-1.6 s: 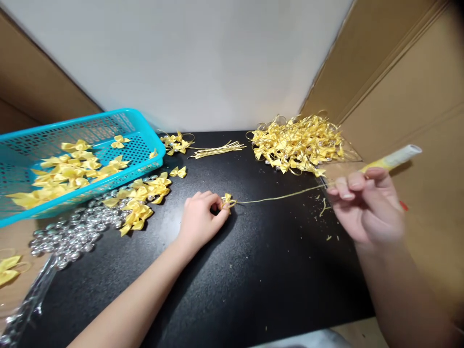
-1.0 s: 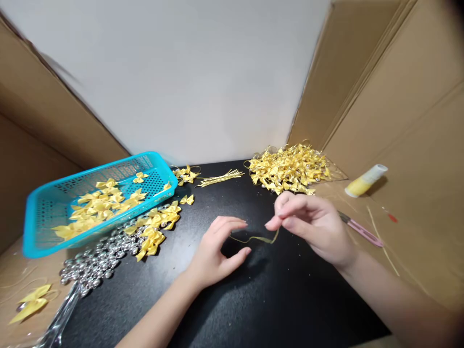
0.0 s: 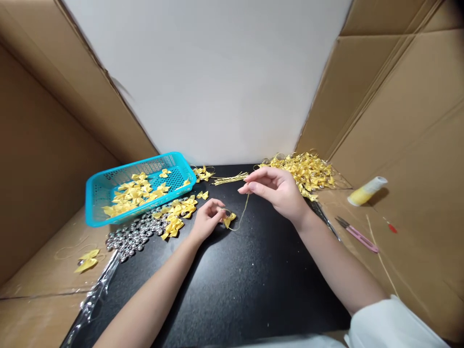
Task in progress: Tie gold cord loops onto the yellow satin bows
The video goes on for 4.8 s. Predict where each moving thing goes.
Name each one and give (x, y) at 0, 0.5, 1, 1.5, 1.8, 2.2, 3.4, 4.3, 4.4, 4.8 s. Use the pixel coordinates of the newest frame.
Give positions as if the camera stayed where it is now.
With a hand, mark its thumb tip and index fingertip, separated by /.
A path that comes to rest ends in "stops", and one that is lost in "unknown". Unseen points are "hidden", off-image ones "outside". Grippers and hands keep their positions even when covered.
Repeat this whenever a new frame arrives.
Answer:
yellow satin bow with silver bell: (229, 219) (227, 215) (229, 217) (228, 222) (232, 224) (231, 218) (232, 206) (238, 211) (239, 212) (242, 215)
gold cord: (242, 215) (240, 212) (241, 205) (242, 262) (247, 250) (237, 246) (250, 194) (260, 190) (253, 180) (251, 200)
left hand: (227, 209)/(223, 208) (223, 212)/(220, 209) (224, 210)/(218, 207) (228, 209)/(224, 207) (232, 212)/(228, 210) (226, 207)/(221, 204) (218, 212)/(217, 209) (256, 194)/(253, 212) (237, 175)/(239, 188) (255, 202)/(257, 207)
right hand: (246, 187)/(247, 184) (244, 192)/(245, 189) (250, 188)/(251, 186) (239, 253)/(235, 255) (233, 221)/(235, 223) (235, 215)/(237, 217) (301, 160)/(298, 167) (267, 179)/(264, 179) (262, 186)/(259, 185) (256, 200)/(253, 206)

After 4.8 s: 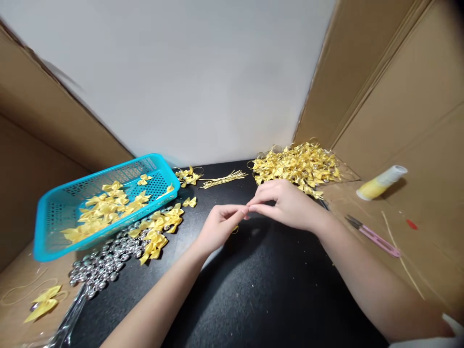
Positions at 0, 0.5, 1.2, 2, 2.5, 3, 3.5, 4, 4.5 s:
yellow satin bow with silver bell: (236, 228) hidden hidden (233, 226) (231, 224) (239, 227) (235, 223) (237, 231) (238, 238)
gold cord: (245, 209) (242, 211) (239, 212) (244, 212) (239, 213) (253, 210) (251, 206) (251, 210) (248, 222)
left hand: (251, 211)/(254, 214) (243, 209)/(245, 215) (243, 211)/(247, 215) (241, 212)/(247, 218) (228, 233)/(227, 209) (230, 228)/(232, 235) (223, 219)/(227, 226) (232, 223)/(236, 225) (245, 231)/(251, 224)
right hand: (251, 209)/(249, 216) (246, 205)/(247, 208) (239, 209)/(229, 207) (252, 211)/(251, 215) (258, 211)/(258, 217) (274, 196)/(274, 201) (275, 196)/(275, 201) (274, 198)/(274, 203) (261, 213)/(263, 220)

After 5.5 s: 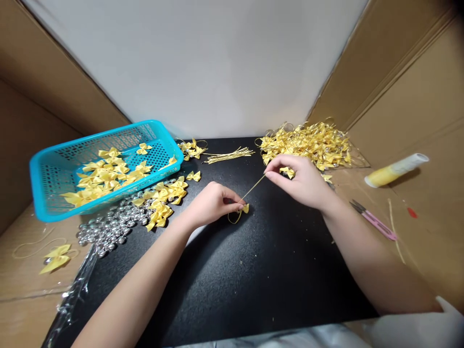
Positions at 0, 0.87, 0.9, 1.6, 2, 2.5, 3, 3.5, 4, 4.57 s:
gold cord: (252, 189) (263, 204) (263, 204) (249, 200) (252, 197) (247, 202) (246, 200) (246, 198) (248, 195) (241, 208)
left hand: (245, 207)/(246, 208) (247, 207)/(246, 205) (247, 207)/(246, 205) (247, 208)/(234, 206) (246, 209)/(241, 205) (244, 218)/(243, 211) (238, 210)/(240, 213) (236, 212)/(235, 210) (235, 211)/(236, 200) (238, 209)/(232, 201)
right hand: (268, 174)/(268, 179) (291, 200)/(288, 202) (287, 201)/(284, 201) (253, 197)/(256, 202) (256, 192)/(259, 196) (249, 199)/(253, 205) (249, 196)/(252, 201) (251, 194)/(254, 199) (256, 192)/(258, 196) (241, 210)/(243, 213)

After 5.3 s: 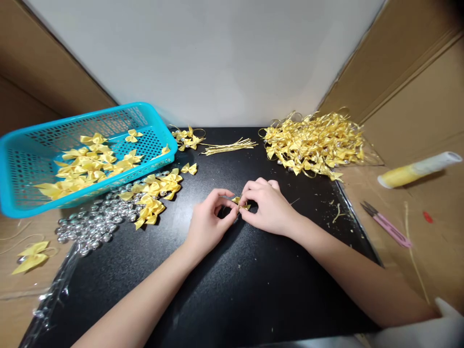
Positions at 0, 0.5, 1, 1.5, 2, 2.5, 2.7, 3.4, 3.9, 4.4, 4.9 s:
gold cord: (239, 206) (240, 208) (240, 208) (239, 207) hidden hidden hidden (242, 196) (242, 196) (241, 196) hidden
left hand: (235, 209)/(233, 200) (235, 209)/(234, 201) (236, 209)/(233, 200) (235, 210)/(235, 201) (236, 210)/(235, 203) (236, 211)/(236, 206) (236, 211)/(236, 206) (234, 211)/(235, 205) (236, 211)/(237, 208) (235, 211)/(236, 209) (234, 210)/(234, 206)

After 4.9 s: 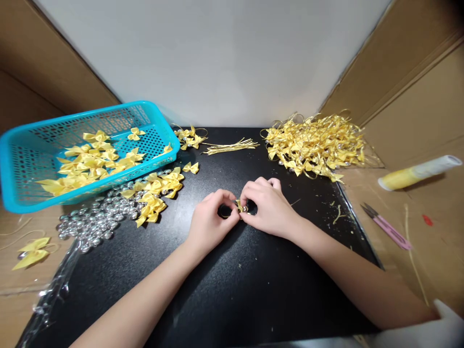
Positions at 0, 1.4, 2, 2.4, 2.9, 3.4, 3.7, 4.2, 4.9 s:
right hand: (242, 210)/(245, 209) (248, 206)/(249, 207) (245, 195)/(232, 192) (242, 191)/(243, 195) (242, 191)/(245, 195) (239, 194)/(242, 198) (241, 192)/(244, 195) (249, 192)/(254, 196) (249, 196)/(254, 200)

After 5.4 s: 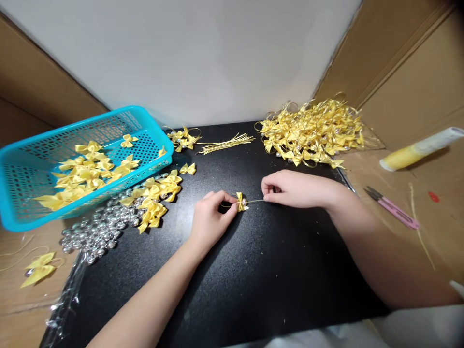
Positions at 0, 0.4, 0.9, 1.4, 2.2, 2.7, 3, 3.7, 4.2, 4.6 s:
yellow satin bow with silver bell: (241, 202) (239, 204) (240, 197) (240, 198) (243, 197) (244, 200) (244, 200) (245, 202) (246, 203) (250, 206)
gold cord: (255, 201) (244, 203) (239, 202) (229, 204) (231, 203) (231, 203) (238, 194) (241, 194) (237, 196) (238, 198)
left hand: (235, 204)/(236, 206) (233, 205)/(235, 207) (233, 205)/(236, 205) (234, 204)/(236, 200) (238, 200)/(241, 201) (238, 201)/(241, 201) (233, 198)/(237, 197) (237, 199)/(238, 202) (241, 197)/(238, 195) (244, 200)/(241, 197)
right hand: (265, 197)/(268, 199) (238, 206)/(241, 205) (241, 204)/(242, 206) (245, 198)/(245, 204) (245, 196)/(246, 202) (247, 190)/(247, 196) (247, 191)/(247, 198) (246, 192)/(247, 199) stops

